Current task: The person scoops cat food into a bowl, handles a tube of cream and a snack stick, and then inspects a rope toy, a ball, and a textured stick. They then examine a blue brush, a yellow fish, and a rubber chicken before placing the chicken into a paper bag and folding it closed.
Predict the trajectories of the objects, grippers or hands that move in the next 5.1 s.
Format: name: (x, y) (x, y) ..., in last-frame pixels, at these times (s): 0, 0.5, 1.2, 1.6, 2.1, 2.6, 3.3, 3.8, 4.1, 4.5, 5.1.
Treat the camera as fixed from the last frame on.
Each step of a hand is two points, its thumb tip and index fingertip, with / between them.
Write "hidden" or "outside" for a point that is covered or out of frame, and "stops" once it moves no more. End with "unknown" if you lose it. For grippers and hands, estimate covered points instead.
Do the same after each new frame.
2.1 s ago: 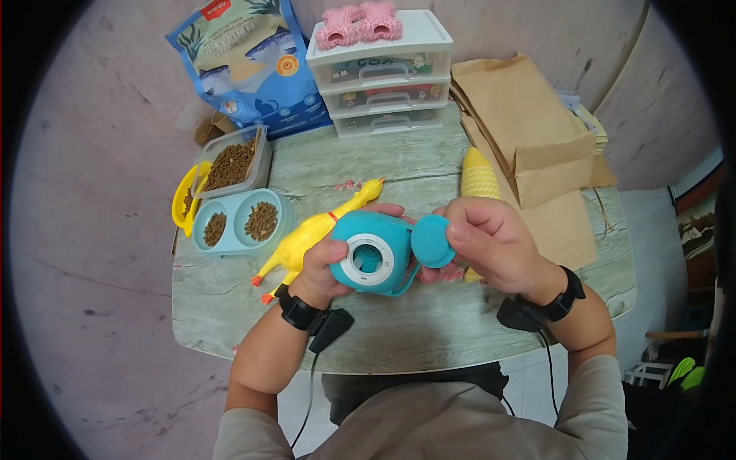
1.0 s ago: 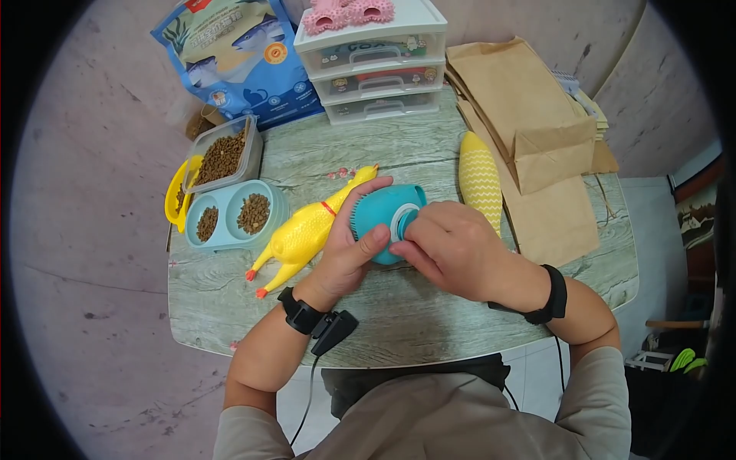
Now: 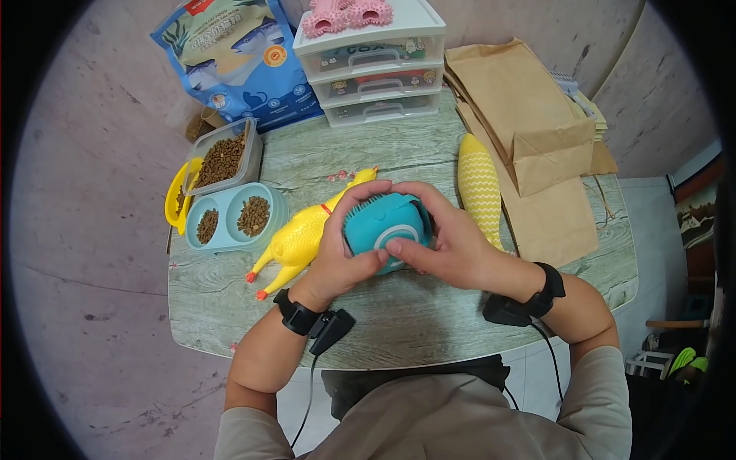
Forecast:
teal silicone pet brush: (386, 229) (397, 212) (399, 221) (398, 219) (401, 224) (399, 210) (392, 205) (433, 26) outside outside outside
round teal brush cap: (398, 243) (405, 226) (406, 234) (395, 231) (401, 237) (395, 223) (391, 206) (436, 21) outside outside outside
left hand: (387, 253)/(387, 186) (394, 231)/(378, 181) (395, 235)/(382, 195) (385, 221)/(380, 192) (400, 238)/(389, 204) (392, 220)/(380, 194) (393, 218)/(380, 189) (373, 200)/(398, 203) (373, 199)/(401, 207) unknown
right hand: (393, 249)/(395, 193) (404, 226)/(404, 180) (411, 233)/(403, 185) (412, 226)/(407, 183) (406, 240)/(406, 194) (408, 231)/(409, 185) (406, 233)/(409, 165) (424, 60)/outside outside unknown

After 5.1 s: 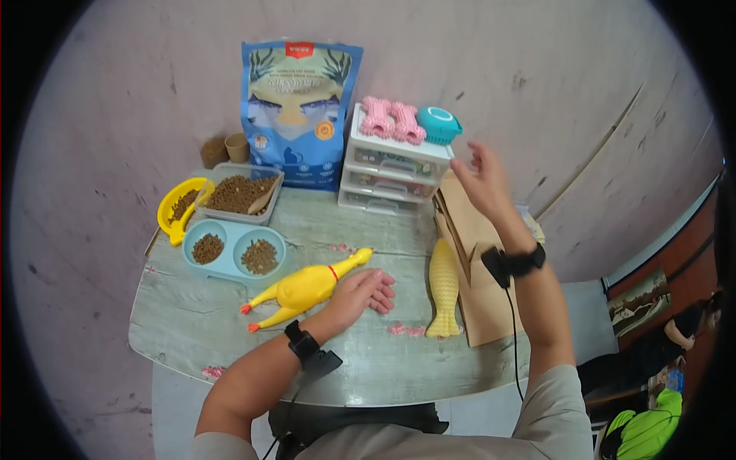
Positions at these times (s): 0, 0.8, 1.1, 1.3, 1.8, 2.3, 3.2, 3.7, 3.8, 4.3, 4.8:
yellow rubber chicken: (307, 287) (307, 287) (307, 287) (307, 287) (307, 287) (307, 287) (314, 277) (399, 255) (409, 265) (394, 281) (417, 257)
yellow zigzag fish toy: (444, 286) (401, 257) (413, 249) stops
brown paper bag: (477, 230) (477, 230) (486, 222) (499, 220) (541, 263) (474, 235) (489, 229) stops
left hand: (376, 272)/(391, 285) (373, 269)/(389, 283) (376, 270)/(392, 284) (377, 271)/(391, 285) (378, 272)/(392, 286) (376, 271)/(390, 287) (365, 279)/(362, 255) (417, 218)/(421, 197) (411, 218)/(430, 204) (336, 169)/(384, 211) (402, 210)/(415, 216)
right hand: (455, 161)/(473, 150) (426, 264)/(440, 235) (483, 239)/(492, 243) (526, 244)/(528, 249) (606, 233)/(607, 217) (511, 225)/(517, 210) (438, 262)/(443, 255) (425, 289)/(413, 266) (432, 301)/(402, 283) (395, 309)/(382, 293) (413, 280)/(398, 286)

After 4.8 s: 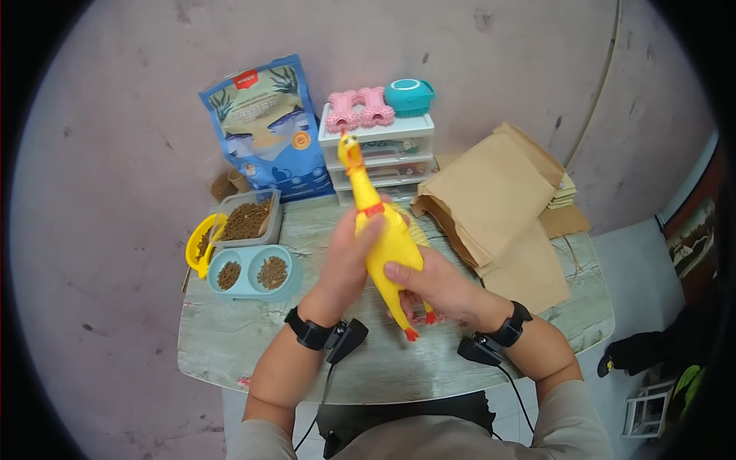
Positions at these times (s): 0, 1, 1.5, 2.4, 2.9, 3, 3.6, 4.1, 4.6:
yellow rubber chicken: (389, 247) (421, 248) (448, 230) stops
yellow zigzag fish toy: (416, 233) (416, 233) (416, 233) (404, 247) (429, 229) (439, 231) (441, 242) (404, 208) (384, 267)
brown paper bag: (490, 193) (508, 194) (514, 191) (498, 207) (498, 207) (498, 207) (498, 207) (498, 207) (491, 203)
left hand: (353, 204)/(382, 204) (452, 244)/(457, 245) (457, 247)/(455, 226) (409, 238)/(384, 216) (415, 256)/(404, 206) (430, 261)/(425, 204) (449, 273)/(436, 223) (411, 236)/(391, 211) (375, 281)/(372, 252)
right hand: (385, 274)/(381, 281) (494, 208)/(494, 212) (502, 205)/(504, 208) (485, 222)/(491, 221) (451, 224)/(454, 210) (449, 218)/(447, 206) (464, 192)/(451, 210) (478, 183)/(472, 195) (469, 229)/(474, 231)

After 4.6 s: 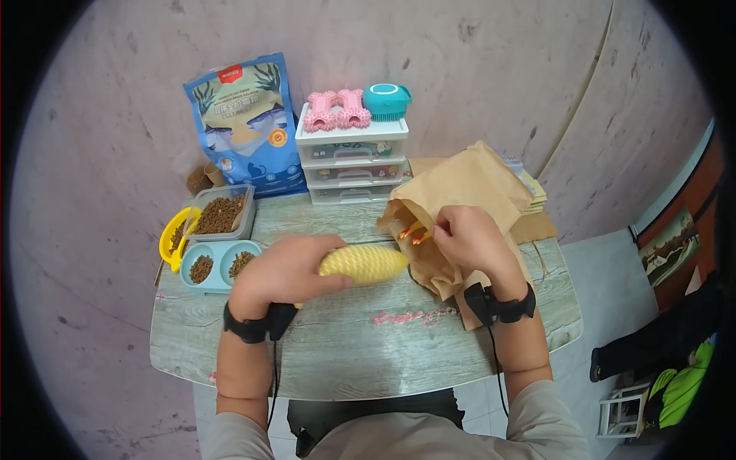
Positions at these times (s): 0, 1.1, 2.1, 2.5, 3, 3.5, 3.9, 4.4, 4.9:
yellow rubber chicken: (415, 233) hidden (393, 153) (336, 186) hidden hidden hidden hidden hidden
brown paper bag: (460, 207) (474, 218) (449, 189) (429, 253) (448, 259) (424, 291) (423, 298) (418, 305) (410, 310)
left hand: (345, 278)/(343, 250) (401, 229)/(386, 211) (341, 113)/(332, 135) (307, 189)/(313, 191) (381, 228)/(360, 183) (437, 223)/(434, 226) (484, 236)/(465, 238) (487, 263)/(465, 261) (465, 274)/(457, 261)
right hand: (438, 231)/(443, 233) (478, 311)/(478, 282) (578, 154)/(579, 155) (566, 217)/(569, 215) (555, 250)/(560, 249) (539, 236)/(540, 233) (547, 248)/(544, 243) (545, 266)/(544, 263) (535, 275)/(534, 272)

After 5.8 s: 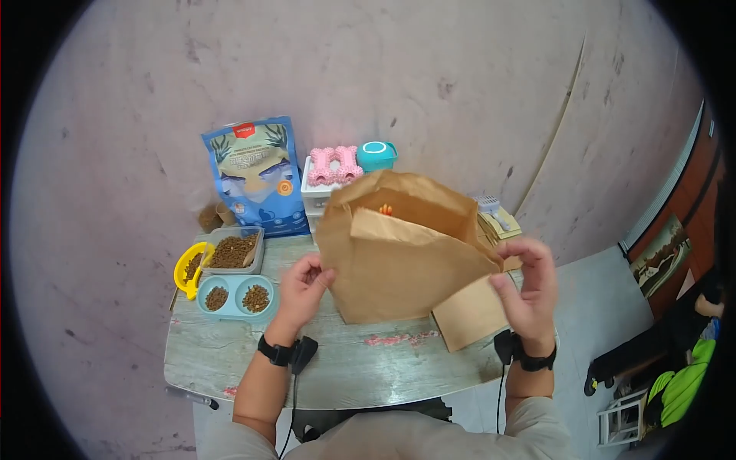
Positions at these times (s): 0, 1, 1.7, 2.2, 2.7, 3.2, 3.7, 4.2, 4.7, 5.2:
yellow rubber chicken: (385, 210) hidden (421, 255) (415, 217) (388, 270) (400, 256) (387, 278) stops
brown paper bag: (400, 255) (380, 283) (401, 305) (405, 270) (390, 294) (389, 289) (376, 299) (380, 297) (371, 300) (369, 298)
left hand: (332, 269)/(330, 264) (350, 289)/(326, 244) (369, 255)/(361, 224) (339, 248)/(347, 221) (339, 311)/(354, 269) (344, 305)/(339, 286) (360, 236)/(360, 234) (315, 248)/(329, 242) (318, 264)/(331, 262) (267, 312)/(267, 235)
right hand: (490, 278)/(507, 247) (431, 277)/(434, 271) (429, 316)/(434, 302) (463, 277)/(466, 258) (438, 325)/(437, 293) (437, 212)/(442, 207) (436, 238)/(434, 232) (451, 244)/(449, 239) (452, 279)/(439, 223) (451, 279)/(456, 259)

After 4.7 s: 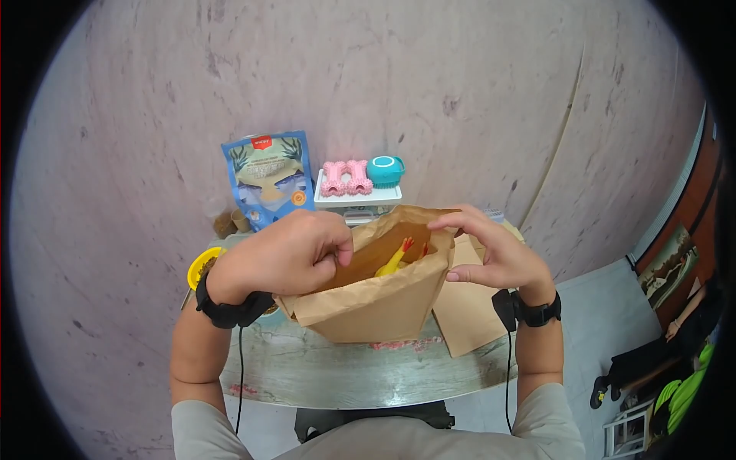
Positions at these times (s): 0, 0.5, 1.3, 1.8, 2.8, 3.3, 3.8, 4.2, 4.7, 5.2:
brown paper bag: (374, 293) (373, 293) (384, 294) (387, 294) (386, 284) (380, 284) (386, 284) (385, 295) (386, 300) (387, 309)
left hand: (328, 259)/(340, 258) (281, 298)/(283, 233) (357, 311)/(362, 278) (356, 302)/(339, 258) (339, 257)/(331, 244) (342, 265)/(305, 235) (343, 268)/(351, 249) (334, 256)/(341, 240) (333, 248)/(331, 230) (336, 282)/(338, 263)
right hand: (448, 277)/(437, 225) (448, 277)/(453, 258) (455, 283)/(458, 269) (455, 288)/(458, 272) (459, 237)/(459, 221) (453, 243)/(456, 218) (457, 247)/(458, 224) (457, 251)/(457, 228) (458, 251)/(459, 229) (440, 290)/(437, 276)

